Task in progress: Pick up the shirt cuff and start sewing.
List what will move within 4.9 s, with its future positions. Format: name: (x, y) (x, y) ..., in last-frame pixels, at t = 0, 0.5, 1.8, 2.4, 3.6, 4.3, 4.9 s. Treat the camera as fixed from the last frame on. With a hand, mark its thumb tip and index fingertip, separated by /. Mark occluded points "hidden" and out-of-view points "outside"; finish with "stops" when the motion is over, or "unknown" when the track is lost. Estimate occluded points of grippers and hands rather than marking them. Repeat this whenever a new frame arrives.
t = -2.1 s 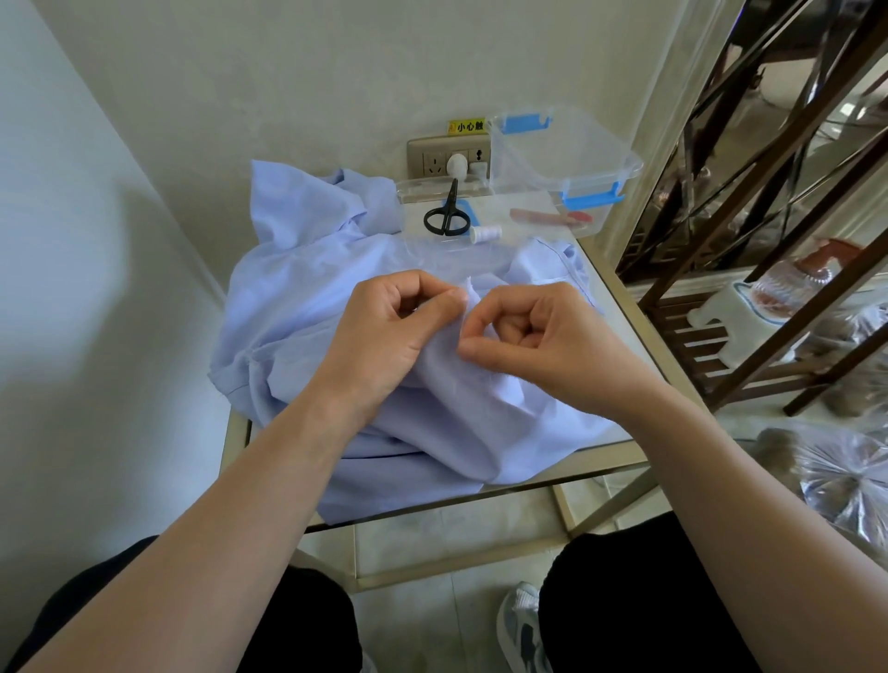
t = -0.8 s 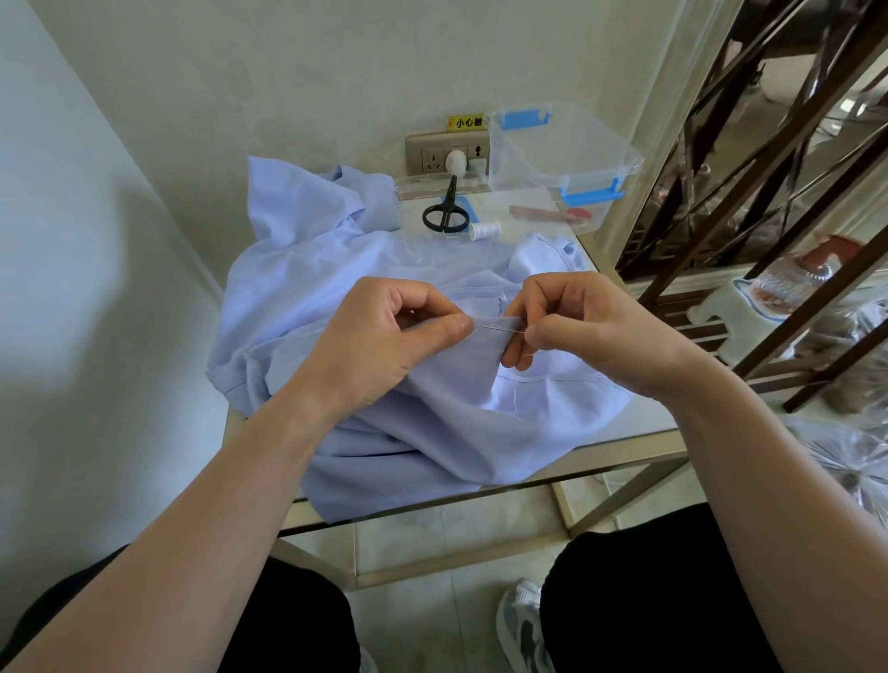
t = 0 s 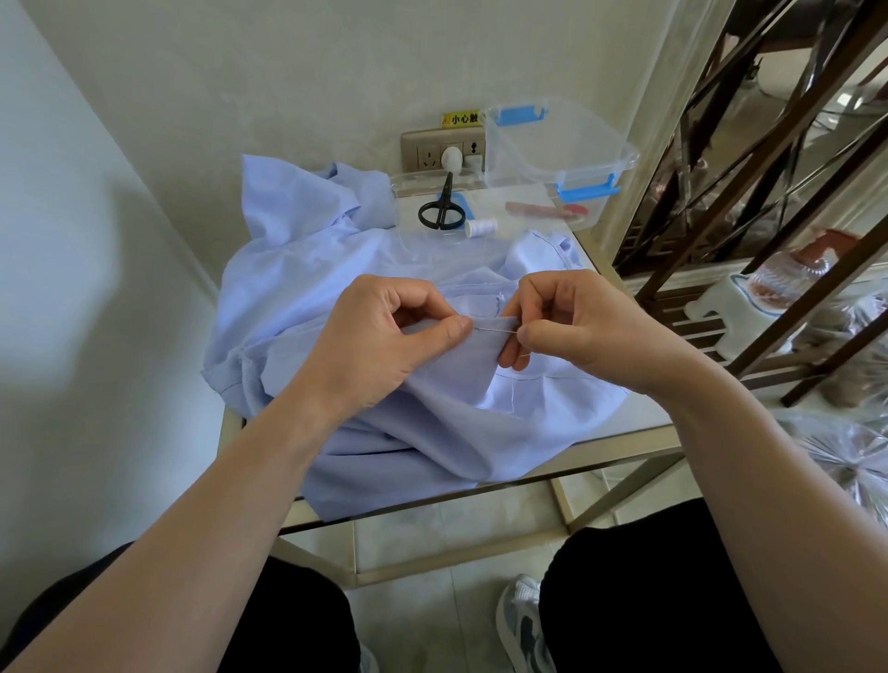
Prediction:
sewing needle with white thread: (499, 330) (496, 323) (482, 319) (455, 310) (469, 308) (514, 294) (494, 377)
left hand: (470, 323)/(458, 341) (465, 318)/(466, 325) (481, 323)/(491, 340) (480, 314)/(487, 329) (474, 297)/(477, 323) (481, 310)/(477, 338) (439, 286)/(446, 312)
right hand: (522, 342)/(535, 341) (517, 332)/(531, 333) (492, 324)/(493, 332) (493, 316)/(495, 322) (491, 309)/(481, 299) (507, 333)/(506, 329) (500, 360)/(480, 354)

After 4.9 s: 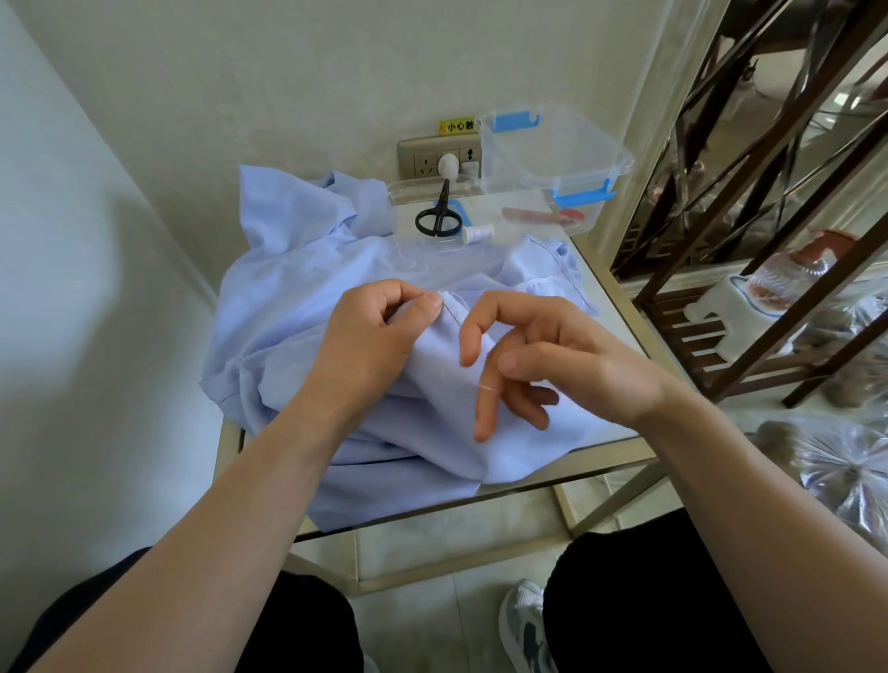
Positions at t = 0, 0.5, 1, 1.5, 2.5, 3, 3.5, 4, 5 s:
sewing needle with white thread: (490, 386) (472, 373) (455, 360) (499, 286) (496, 281) (486, 283) (471, 352) (501, 280) (486, 327)
left hand: (435, 294)/(442, 320) (448, 292)/(452, 317) (433, 289)/(442, 315) (442, 285)/(444, 311) (462, 292)/(458, 325) (455, 288)/(455, 317) (450, 289)/(454, 313) (460, 298)/(473, 298) (474, 325)/(479, 330)
right hand: (496, 368)/(475, 363) (493, 314)/(501, 292) (452, 344)/(467, 346) (485, 293)/(475, 306) (475, 300)/(480, 305) (454, 325)/(476, 343) (457, 416)/(470, 416) (471, 305)/(482, 319) (501, 334)/(503, 346)

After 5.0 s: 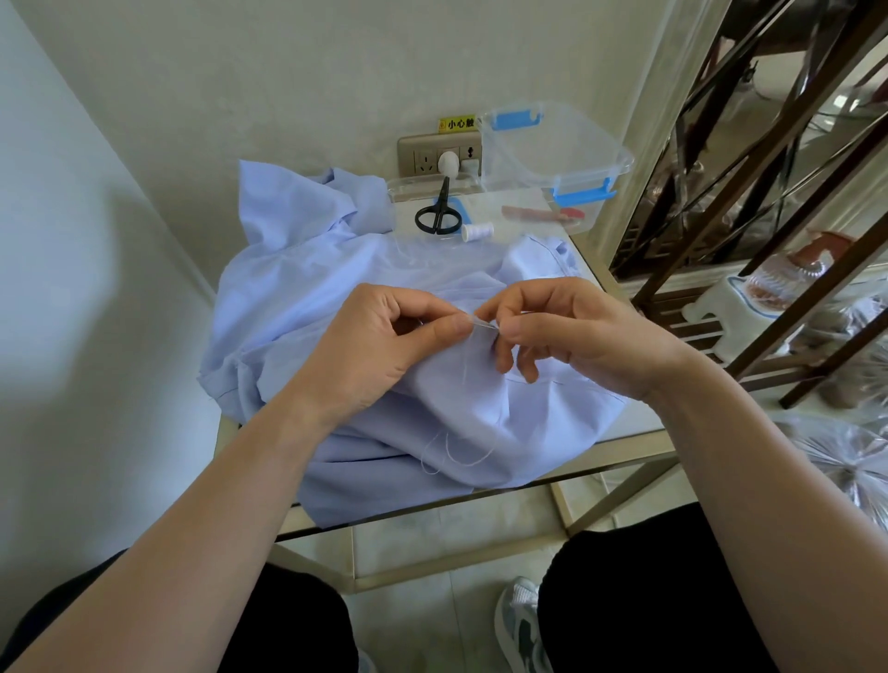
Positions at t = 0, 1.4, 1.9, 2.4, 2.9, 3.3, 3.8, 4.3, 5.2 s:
sewing needle with white thread: (486, 325) (497, 316) (497, 318) (499, 318) (505, 328) stops
left hand: (473, 323)/(479, 328) (443, 312)/(449, 320) (455, 291)/(464, 310) (468, 312)/(474, 326) (466, 316)/(471, 322) (469, 318)/(471, 323) (469, 318)/(470, 324) (466, 315)/(476, 326) (472, 318)/(485, 336)
right hand: (500, 331)/(502, 344) (517, 319)/(534, 327) (513, 325)/(532, 331) (525, 330)/(535, 333) (525, 334)/(537, 338) (524, 341)/(536, 342) (525, 341)/(537, 343) (517, 337)/(531, 340) (514, 336)/(532, 333)

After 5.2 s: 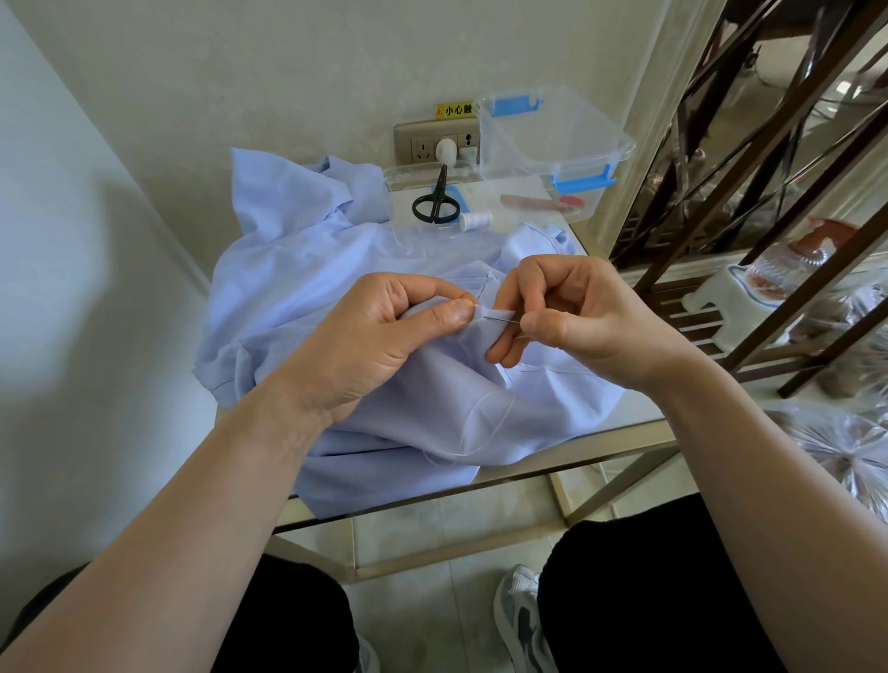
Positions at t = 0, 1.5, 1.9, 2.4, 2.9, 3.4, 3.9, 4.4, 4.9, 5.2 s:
sewing needle with white thread: (499, 319) (459, 295) (465, 297) (450, 302) (473, 298) (493, 294) (487, 314) (489, 310) (491, 307) (473, 332)
left hand: (470, 308)/(483, 326) (482, 308)/(479, 307) (465, 295)/(472, 308) (439, 294)/(443, 315) (441, 284)/(448, 300) (455, 288)/(463, 293) (451, 284)/(458, 297) (450, 283)/(456, 296) (457, 284)/(468, 296) (451, 281)/(458, 294)
right hand: (512, 325)/(531, 322) (490, 302)/(493, 305) (467, 314)/(472, 300) (451, 304)/(454, 311) (474, 362)/(472, 354) (473, 289)/(478, 294) (459, 325)/(468, 325) (455, 355)/(470, 359) (455, 305)/(477, 315) (454, 348)/(473, 348)

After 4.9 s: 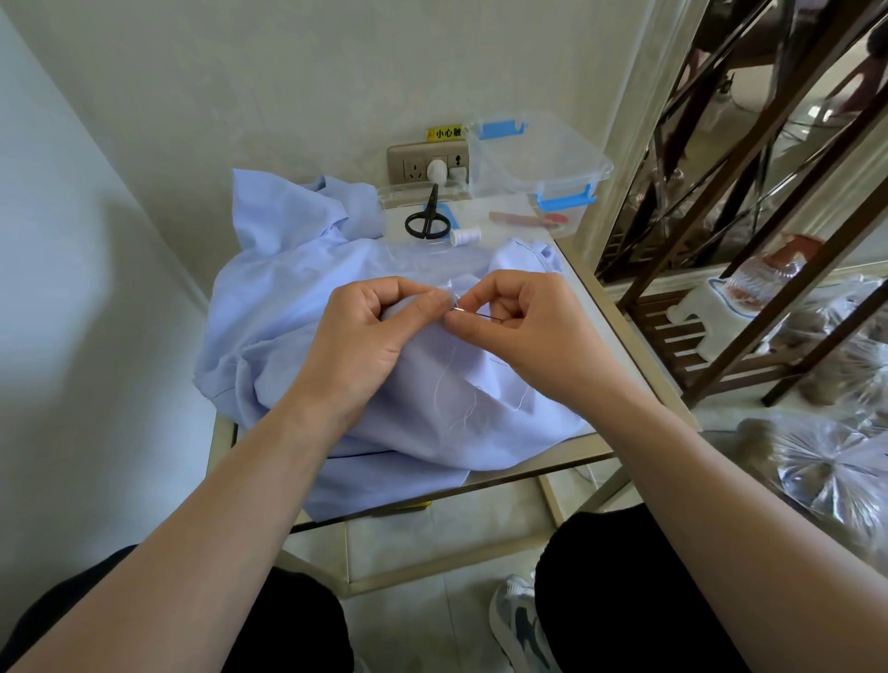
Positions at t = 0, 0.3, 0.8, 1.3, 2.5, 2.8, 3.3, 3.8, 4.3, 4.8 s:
sewing needle with white thread: (479, 315) (463, 338) (478, 278) (481, 314) (476, 317) (475, 316) (468, 317) (466, 319) (456, 306) (442, 301)
left hand: (448, 294)/(457, 304) (442, 291)/(448, 303) (452, 307)/(459, 313) (450, 312)/(451, 326) (456, 314)/(454, 324) (445, 315)/(456, 320) (458, 325)/(461, 323) (453, 324)/(467, 330) (447, 314)/(458, 323) (448, 308)/(459, 317)
right hand: (446, 314)/(466, 323) (445, 353)/(462, 353) (484, 286)/(492, 300) (505, 316)/(490, 324) (499, 319)/(496, 322) (497, 319)/(491, 322) (492, 319)/(489, 322) (481, 320)/(483, 326) (483, 310)/(479, 318) (478, 313)/(477, 319)

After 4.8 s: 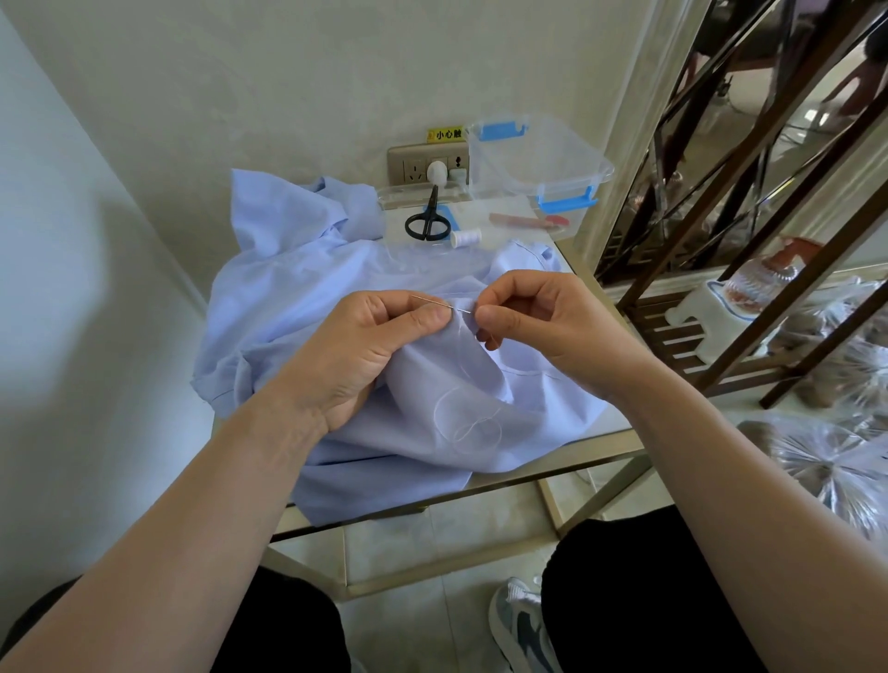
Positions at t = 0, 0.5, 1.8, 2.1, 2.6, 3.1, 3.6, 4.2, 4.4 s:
sewing needle with white thread: (444, 304) (453, 314) (479, 302) (479, 306) (479, 313) (481, 322) (472, 334) (470, 279) (468, 313)
left hand: (451, 312)/(461, 321) (456, 313)/(453, 330) (452, 301)/(457, 319) (443, 299)/(442, 318) (453, 305)/(461, 320) (447, 299)/(450, 316) (451, 305)/(460, 319) (455, 315)/(459, 329) (461, 323)/(462, 334)
right hand: (480, 317)/(479, 322) (461, 322)/(459, 311) (456, 314)/(473, 316) (461, 432)/(470, 432) (454, 315)/(468, 328) (455, 333)/(473, 342) (454, 345)/(463, 356) (488, 296)/(492, 310) (480, 318)/(486, 335)

